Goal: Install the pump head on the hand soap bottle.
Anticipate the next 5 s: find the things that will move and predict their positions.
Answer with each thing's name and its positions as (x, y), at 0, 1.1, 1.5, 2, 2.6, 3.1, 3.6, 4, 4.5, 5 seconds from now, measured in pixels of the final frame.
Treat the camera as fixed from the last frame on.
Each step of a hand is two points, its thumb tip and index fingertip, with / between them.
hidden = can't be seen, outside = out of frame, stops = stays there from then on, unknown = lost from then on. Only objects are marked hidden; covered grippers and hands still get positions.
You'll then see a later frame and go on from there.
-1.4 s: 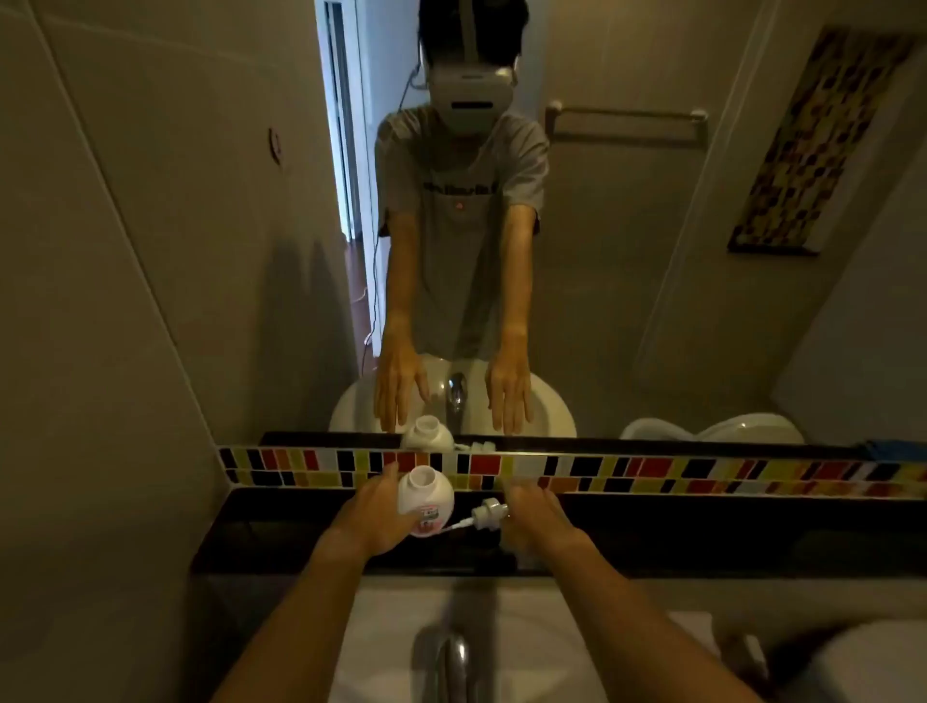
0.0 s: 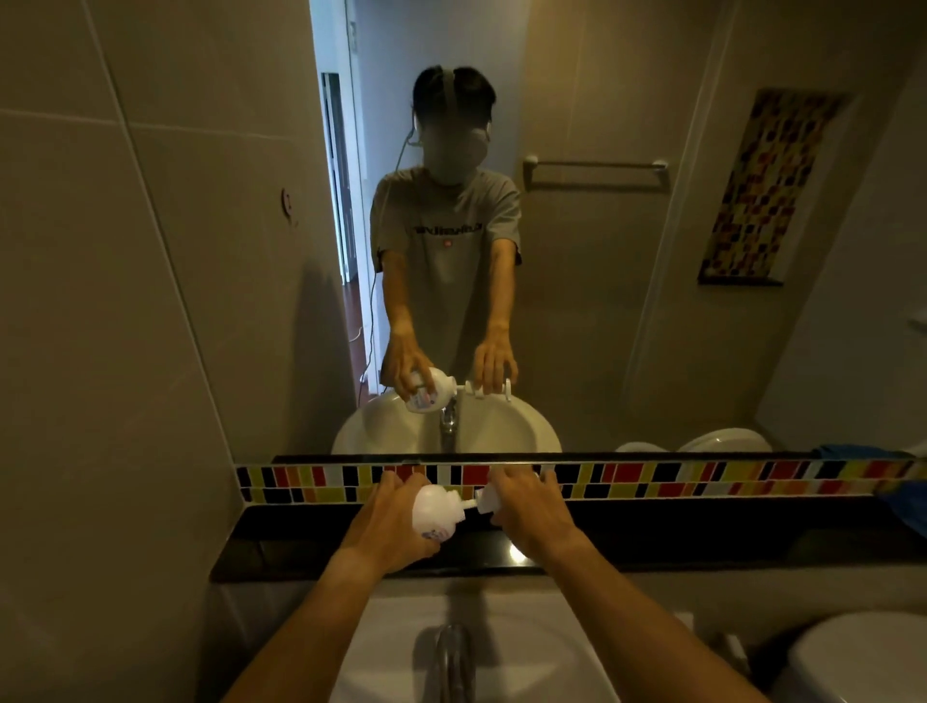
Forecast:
white hand soap bottle: (435, 513) (459, 515) (448, 500) (457, 505) (448, 506) (449, 507) (457, 521) (458, 518) (458, 508) (457, 511)
white pump head: (485, 500) (490, 452) (480, 442) (484, 439) (478, 445) (474, 445) (486, 455) (486, 448) (483, 437) (477, 437)
left hand: (442, 545)/(431, 483) (474, 516)/(457, 485) (463, 503)/(443, 467) (469, 500)/(455, 475) (462, 504)/(446, 475) (462, 497)/(445, 476) (464, 507)/(454, 495) (467, 504)/(458, 490) (459, 495)/(453, 478) (457, 499)/(452, 480)
right hand: (494, 517)/(488, 474) (475, 472)/(469, 476) (476, 463)/(471, 466) (473, 454)/(468, 458) (479, 457)/(472, 460) (469, 465)/(462, 464) (469, 468)/(457, 479) (463, 461)/(457, 476) (503, 416)/(471, 432) (490, 416)/(464, 433)

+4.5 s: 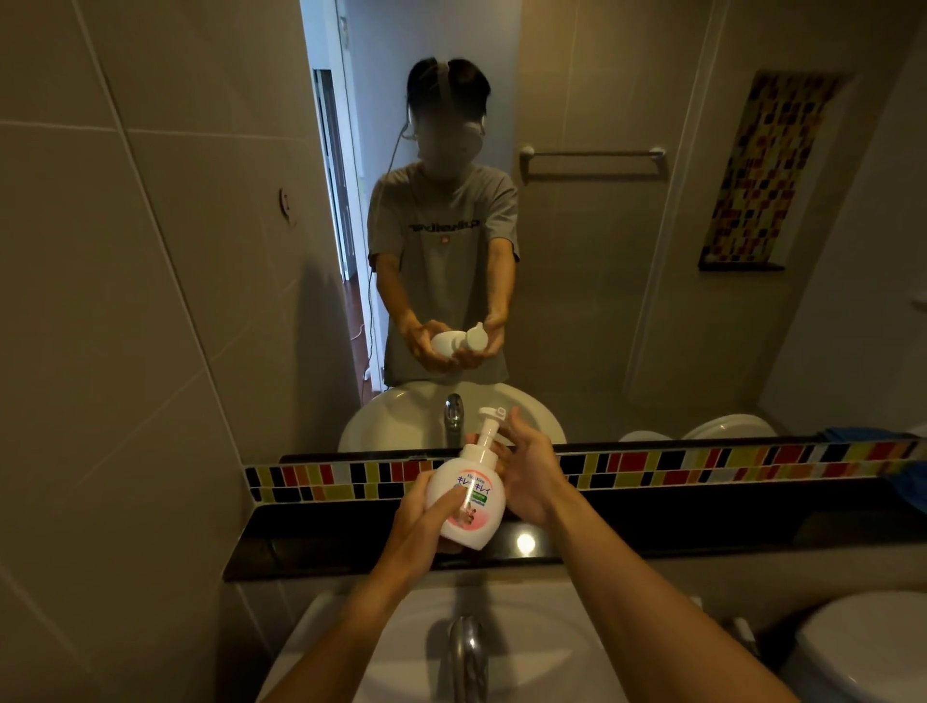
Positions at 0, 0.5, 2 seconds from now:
white hand soap bottle: (466, 502) (465, 504) (464, 528)
white pump head: (488, 431) (482, 431) (463, 455)
left hand: (466, 488)/(460, 472) (465, 493)/(459, 474) (454, 514)/(457, 497)
right hand: (507, 409)/(476, 426) (495, 410)/(470, 427) (474, 429)/(450, 449)

